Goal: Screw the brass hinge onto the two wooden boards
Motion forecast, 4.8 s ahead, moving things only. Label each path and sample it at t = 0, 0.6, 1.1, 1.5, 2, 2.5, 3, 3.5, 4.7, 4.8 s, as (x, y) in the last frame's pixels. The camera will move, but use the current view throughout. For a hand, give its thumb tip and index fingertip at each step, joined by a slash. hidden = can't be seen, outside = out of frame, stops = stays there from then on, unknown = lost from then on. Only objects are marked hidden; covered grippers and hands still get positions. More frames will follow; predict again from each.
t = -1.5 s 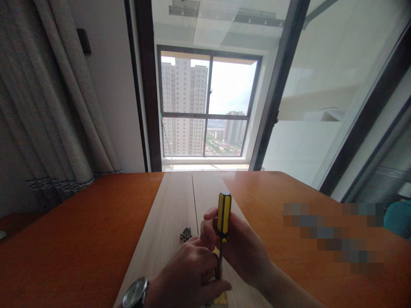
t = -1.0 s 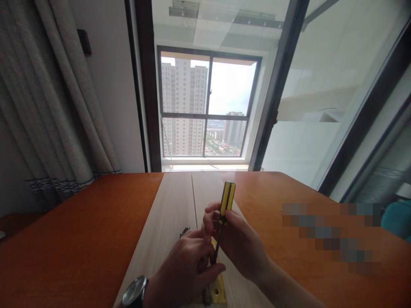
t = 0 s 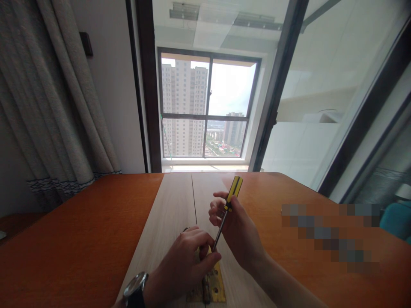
yellow and black screwdriver: (227, 210) (228, 207) (230, 205) (233, 204) (231, 204) (228, 207) stops
left hand: (214, 256)/(210, 259) (212, 239)/(212, 253) (210, 234)/(209, 252) (197, 218)/(201, 225) (184, 221)/(187, 220) (176, 222)/(181, 224) (176, 224)/(177, 223) (177, 233)/(178, 233) (175, 232)/(178, 235) (176, 233)/(178, 236)
right hand: (230, 195)/(216, 196) (236, 193)/(218, 189) (240, 192)/(223, 187) (243, 189)/(228, 184) (242, 189)/(227, 184) (234, 190)/(221, 188) (232, 191)/(218, 191) (231, 191)/(217, 190) (231, 191)/(217, 196) (230, 191)/(218, 196)

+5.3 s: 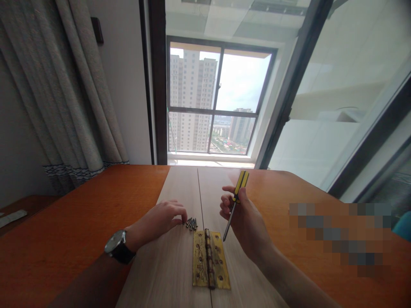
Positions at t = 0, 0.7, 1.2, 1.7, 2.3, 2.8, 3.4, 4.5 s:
left hand: (182, 222)/(184, 227) (178, 218)/(183, 228) (179, 215)/(190, 221) (185, 223)/(201, 228) (180, 219)/(195, 226) (180, 218)/(195, 224) (197, 232)/(199, 222) (192, 225)/(198, 224)
right hand: (241, 186)/(226, 190) (240, 185)/(225, 190) (240, 186)/(224, 190) (239, 185)/(223, 190) (238, 186)/(224, 190) (239, 185)/(224, 190) (239, 185)/(224, 190) (230, 188)/(223, 184)

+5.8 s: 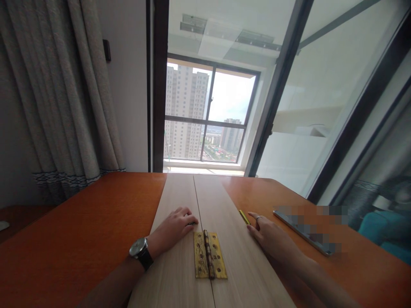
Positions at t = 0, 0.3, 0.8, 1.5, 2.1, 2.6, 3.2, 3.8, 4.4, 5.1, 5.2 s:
yellow and black screwdriver: (249, 225) (252, 229) (252, 229) (252, 229) (252, 229) (248, 223) (237, 226) (201, 220) (161, 215) (144, 223) (144, 225)
brass hinge: (209, 255) (208, 254) (207, 247) (62, 252) stops
light wooden board: (227, 237) (227, 237) (227, 237) (227, 237) (227, 237) (230, 237) (214, 239) (175, 237) (123, 237) (99, 239) (100, 239)
left hand: (193, 228)/(197, 227) (194, 227)/(198, 227) (194, 227)/(198, 226) (190, 230)/(197, 213) (168, 222)/(168, 213) (166, 223)/(167, 217) (155, 225)/(160, 216) (122, 223)/(126, 216) unknown
right hand: (248, 225)/(247, 215) (217, 293)/(206, 228) (209, 276)/(201, 226) (235, 263)/(229, 233) (244, 237)/(240, 222) (238, 237)/(232, 225) (227, 249)/(222, 220) (180, 244)/(188, 218) (123, 249)/(146, 219) (101, 262)/(128, 229) (103, 264)/(126, 232)

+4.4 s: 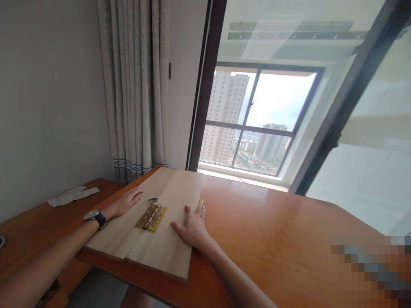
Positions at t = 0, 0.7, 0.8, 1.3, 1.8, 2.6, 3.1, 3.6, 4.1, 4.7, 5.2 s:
yellow and black screwdriver: (202, 208) (189, 210) (189, 212) (185, 218) stops
light wooden board: (174, 216) (161, 212) stops
right hand: (171, 226)/(187, 208) (158, 230)/(174, 213) (160, 232)/(172, 214) (198, 227)/(195, 215) (201, 235)/(198, 225) (202, 235)/(198, 226) (201, 245)/(194, 231) (199, 257)/(192, 243) (200, 258)/(192, 244) (200, 259)/(191, 244) (228, 223)/(221, 224)

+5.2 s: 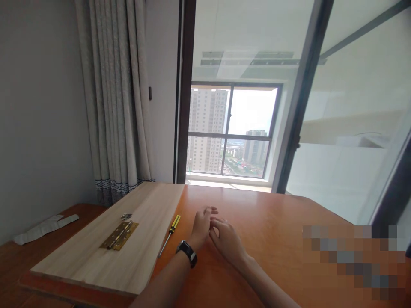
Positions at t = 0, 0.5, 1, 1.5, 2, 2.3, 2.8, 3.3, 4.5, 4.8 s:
left hand: (210, 210)/(218, 212) (222, 218)/(227, 225) (219, 221)/(225, 220) (217, 229)/(226, 225) (222, 225)/(228, 224) (220, 227)/(227, 224) (218, 229)/(225, 222) (216, 229)/(222, 216) (219, 226)/(226, 219) (220, 229)/(228, 224)
right hand: (211, 230)/(205, 232) (223, 227)/(215, 225) (221, 232)/(214, 227) (215, 235)/(211, 224) (218, 235)/(213, 227) (218, 234)/(213, 224) (218, 233)/(213, 225) (216, 234)/(212, 222) (218, 232)/(216, 219) (218, 233)/(215, 224)

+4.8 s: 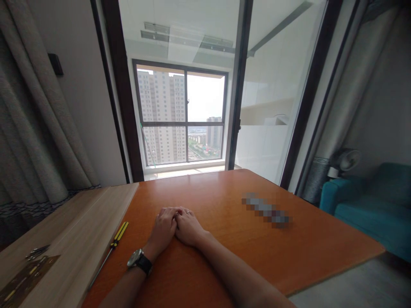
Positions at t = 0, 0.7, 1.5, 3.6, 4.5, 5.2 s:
light wooden board: (26, 251) (26, 251) (26, 251) (21, 280) hidden (137, 247)
light wooden board: (78, 247) (78, 247) (78, 247) (78, 247) (153, 240) (189, 231)
left hand: (174, 221)/(182, 213) (172, 224)/(182, 215) outside (37, 259)/(51, 244) unknown
right hand: (173, 226)/(171, 216) (174, 226)/(171, 216) (172, 228)/(164, 226) (157, 232)/(156, 215) (164, 233)/(163, 220) (194, 234)/(192, 219)

